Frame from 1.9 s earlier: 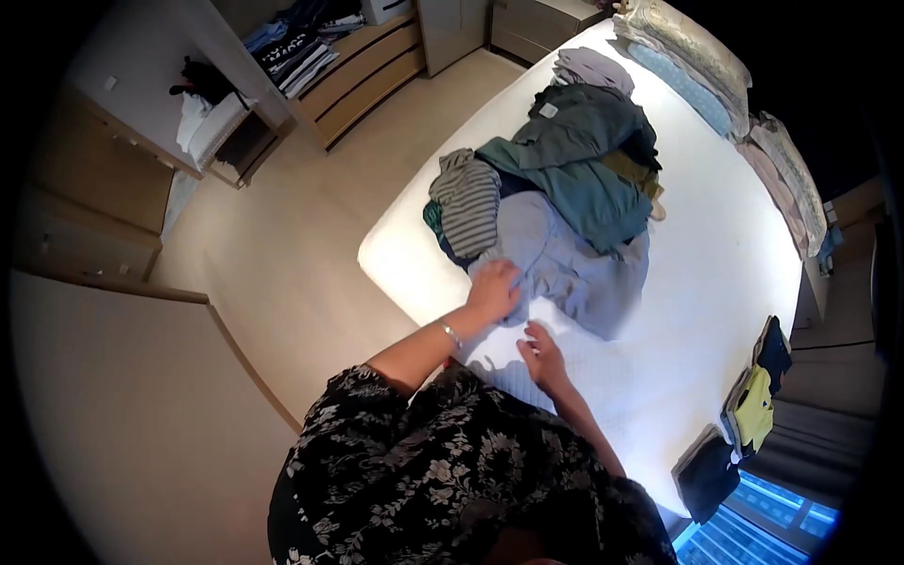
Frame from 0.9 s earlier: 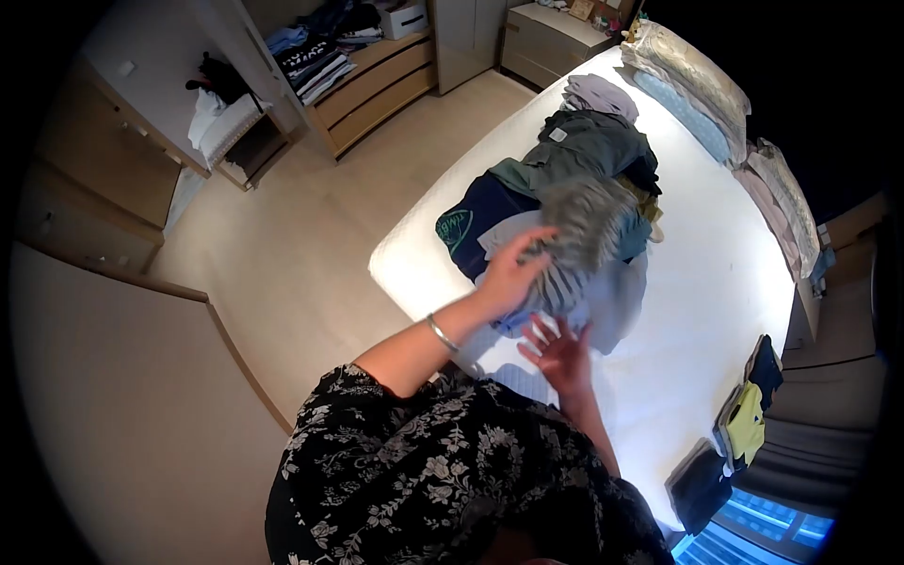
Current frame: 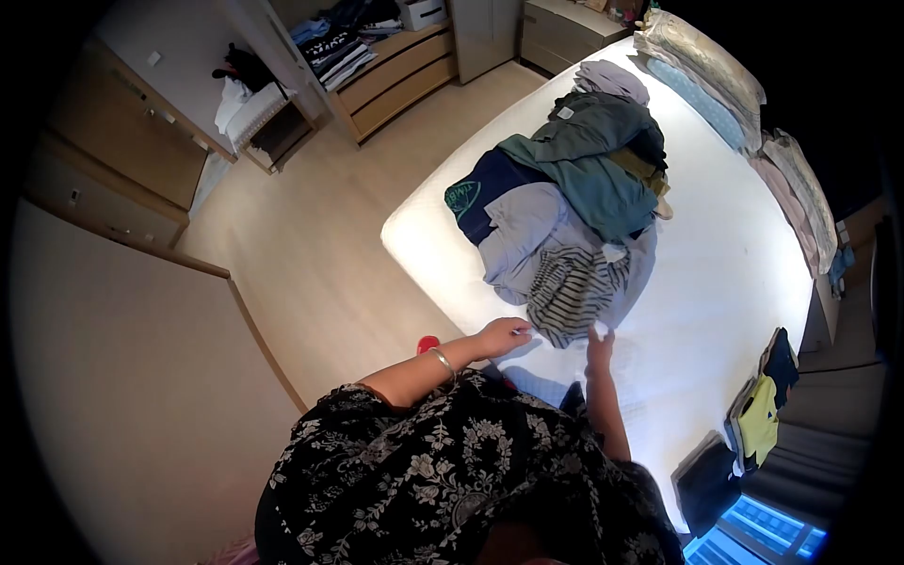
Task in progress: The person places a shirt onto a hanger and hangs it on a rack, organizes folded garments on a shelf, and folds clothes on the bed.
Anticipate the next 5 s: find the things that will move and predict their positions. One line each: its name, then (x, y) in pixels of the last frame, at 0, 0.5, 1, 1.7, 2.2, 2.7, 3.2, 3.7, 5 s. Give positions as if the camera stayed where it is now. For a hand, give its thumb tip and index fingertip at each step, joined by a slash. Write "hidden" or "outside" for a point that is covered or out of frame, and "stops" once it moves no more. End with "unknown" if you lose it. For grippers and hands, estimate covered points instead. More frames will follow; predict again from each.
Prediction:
stack of folded denim and dark clothes: (359, 17) (359, 17) (359, 17) (359, 17) (359, 17) (359, 17) (372, 26) stops
left hand: (530, 335)/(527, 321) (402, 242)/(410, 233) (320, 169)/(326, 162) (337, 67)/(343, 62) (393, 40)/(398, 39) (380, 38)/(380, 38) (371, 67)/(376, 66) (386, 58)/(385, 57) (378, 60)/(382, 60)
right hand: (589, 323)/(608, 325) (395, 218)/(388, 217) (315, 154)/(312, 157) (333, 59)/(330, 64) (391, 30)/(388, 35) (396, 26)/(399, 24) (390, 31)/(377, 23) (386, 27)/(375, 21) (397, 30)/(397, 26)

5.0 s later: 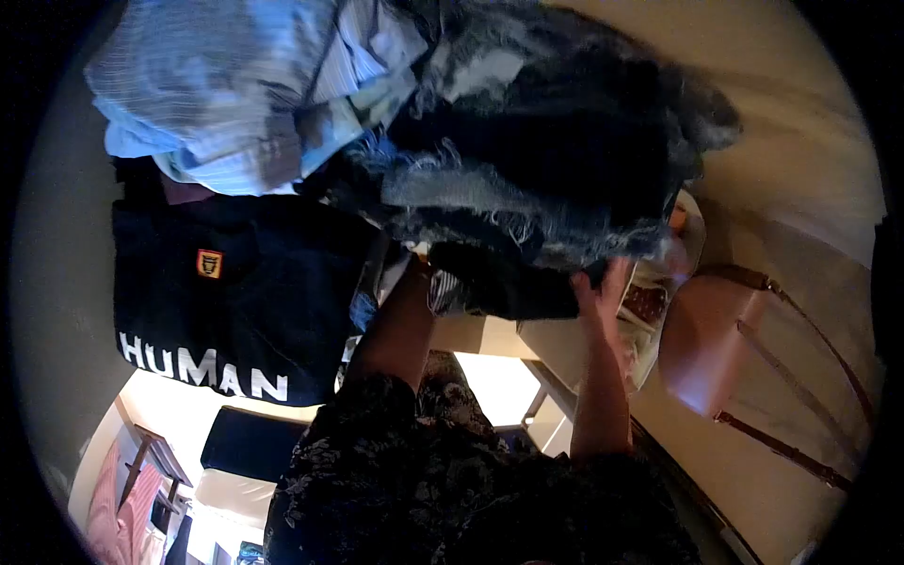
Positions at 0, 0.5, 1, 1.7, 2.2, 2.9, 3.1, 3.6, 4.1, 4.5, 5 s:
stack of folded denim and dark clothes: (530, 177) (604, 244) (584, 244) (538, 267) (530, 253) (525, 227) (529, 216) (495, 202) (502, 194) (506, 206) (508, 190)
left hand: (447, 176)/(461, 173) (505, 333)/(493, 310) (553, 294)/(566, 260) (527, 281)/(525, 244) (538, 314)/(537, 267) (450, 280)/(425, 265) (473, 285)/(454, 271) (423, 260)/(426, 245) (412, 225)/(437, 216) (452, 250)/(470, 238) (440, 226)/(456, 217)
right hand: (561, 270)/(598, 231) (556, 286)/(560, 211) (629, 221)/(650, 162) (512, 310)/(543, 244) (658, 308)/(669, 278) (587, 237)/(633, 207) (584, 238)/(630, 209) (575, 219)/(590, 182) (565, 202)/(591, 169) (545, 200)/(564, 158) (561, 205)/(591, 161)

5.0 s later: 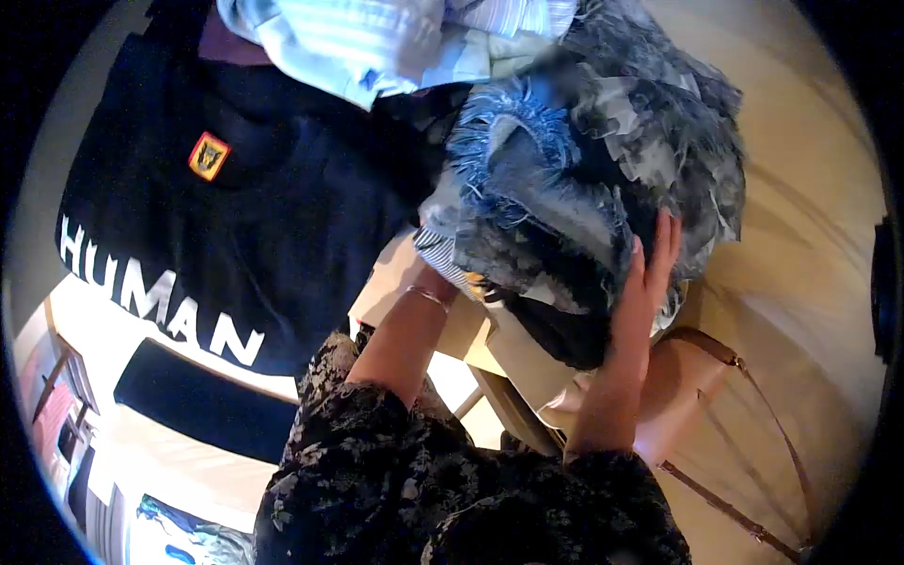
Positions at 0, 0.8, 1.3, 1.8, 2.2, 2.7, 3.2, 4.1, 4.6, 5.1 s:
stack of folded denim and dark clothes: (572, 198) (607, 228) (650, 324) (685, 378) (698, 362) (724, 369) (713, 353) (636, 283) (623, 296) (685, 540)
left hand: (453, 205)/(471, 202) (558, 326)/(549, 293) (568, 296)/(593, 252) (679, 283)/(705, 243) (620, 242)/(660, 207) (616, 228)/(651, 192) (548, 363)/(586, 341) (265, 464)/(256, 443) (227, 435)/(216, 414) (246, 471)/(241, 456)
right hand: (622, 235)/(662, 205) (581, 266)/(642, 203) (628, 265)/(645, 234) (583, 384)/(617, 372) (565, 294)/(568, 264) (544, 330)/(548, 323) (604, 288)/(647, 270) (620, 312)/(634, 285) (582, 331)/(635, 285) (293, 549)/(258, 527)

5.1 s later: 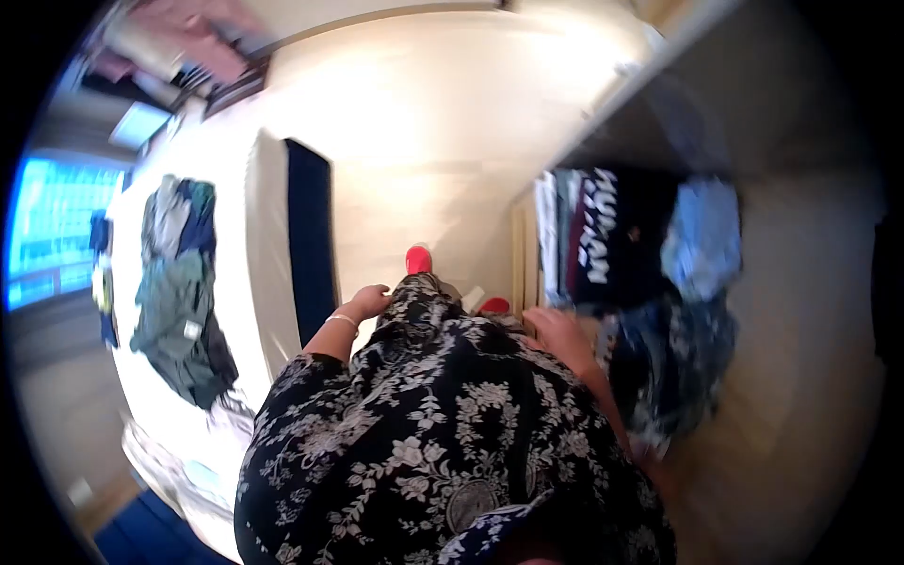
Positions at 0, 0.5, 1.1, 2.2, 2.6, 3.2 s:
left hand: (390, 296)/(386, 288) (333, 179)/(341, 162) (283, 141)/(288, 133) (173, 226)/(189, 224) (231, 266)/(242, 264) (252, 401)/(255, 392)
right hand: (523, 336)/(528, 310) (338, 164)/(325, 140) (291, 110)/(270, 107) (193, 153)/(189, 158) (246, 180)/(233, 191) (249, 340)/(245, 349)

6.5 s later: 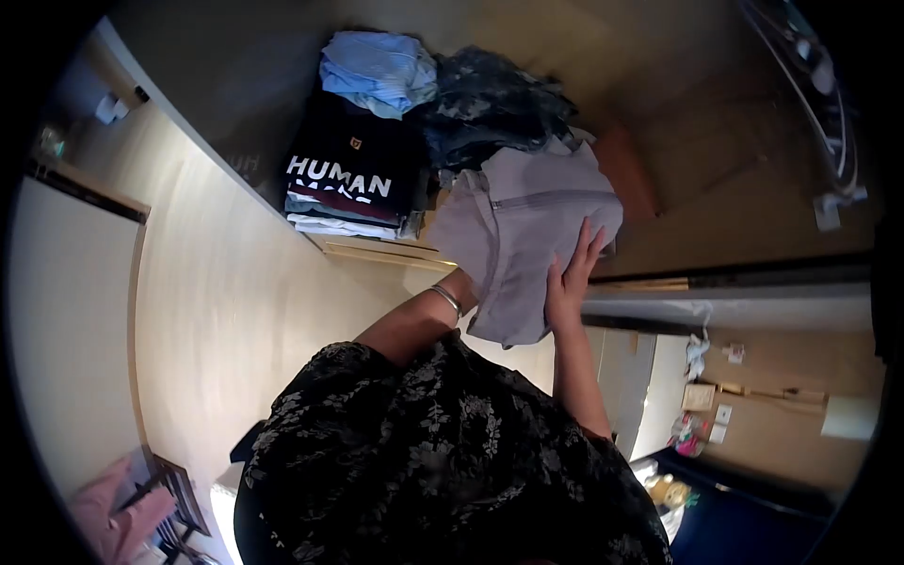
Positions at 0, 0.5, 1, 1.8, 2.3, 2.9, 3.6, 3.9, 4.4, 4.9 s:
folded lavender clothes: (525, 237) (465, 90) (350, 58) (336, 51) (609, 302) stops
gray-green T-shirt: outside outside outside outside outside outside outside outside outside (353, 557)
right hand: (548, 252)/(586, 219) (496, 78)/(495, 35) (367, 54)/(368, 31) (363, 89)/(360, 68) (314, 253)/(313, 262) (217, 391)/(223, 394) (247, 459)/(242, 465) (243, 448)/(238, 458) (270, 498)/(270, 504) outside

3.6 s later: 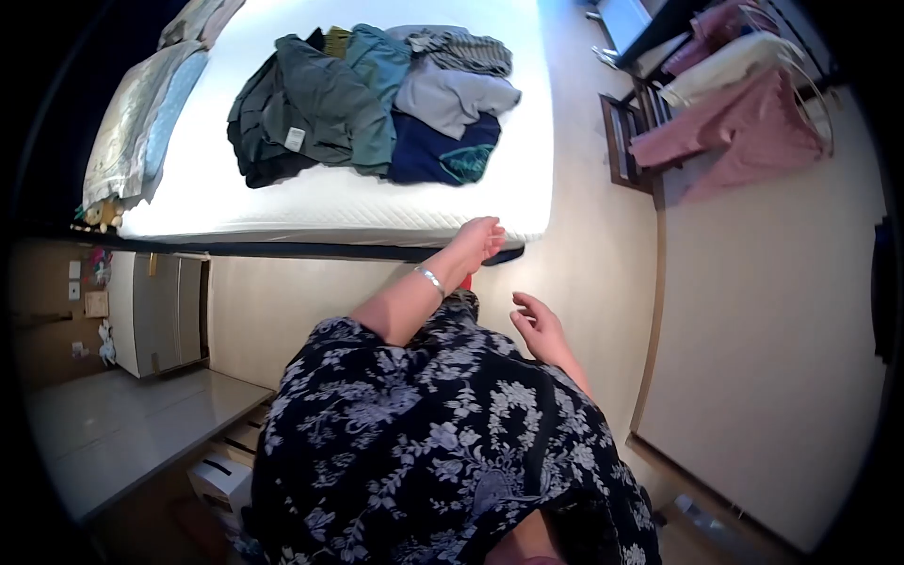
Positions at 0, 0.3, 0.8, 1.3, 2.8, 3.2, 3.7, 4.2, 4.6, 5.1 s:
gray-green T-shirt: (328, 106) (293, 114) (259, 120) (401, 184) (565, 15) outside (413, 22) (411, 73) (407, 73) (411, 64)
left hand: (495, 213)/(498, 220) (345, 144)/(320, 175) (315, 116)/(311, 126) (496, 203)/(485, 190) (377, 53)/(375, 43) outside (328, 10)/(307, 14) (480, 153)/(478, 151) (452, 158)/(445, 159) (448, 151)/(444, 153)
right hand: (515, 309)/(519, 290) (518, 317)/(523, 297) (490, 272)/(490, 256) (459, 156)/(444, 167) outside outside outside (490, 131)/(490, 137) (484, 96)/(480, 101) (496, 91)/(493, 95)

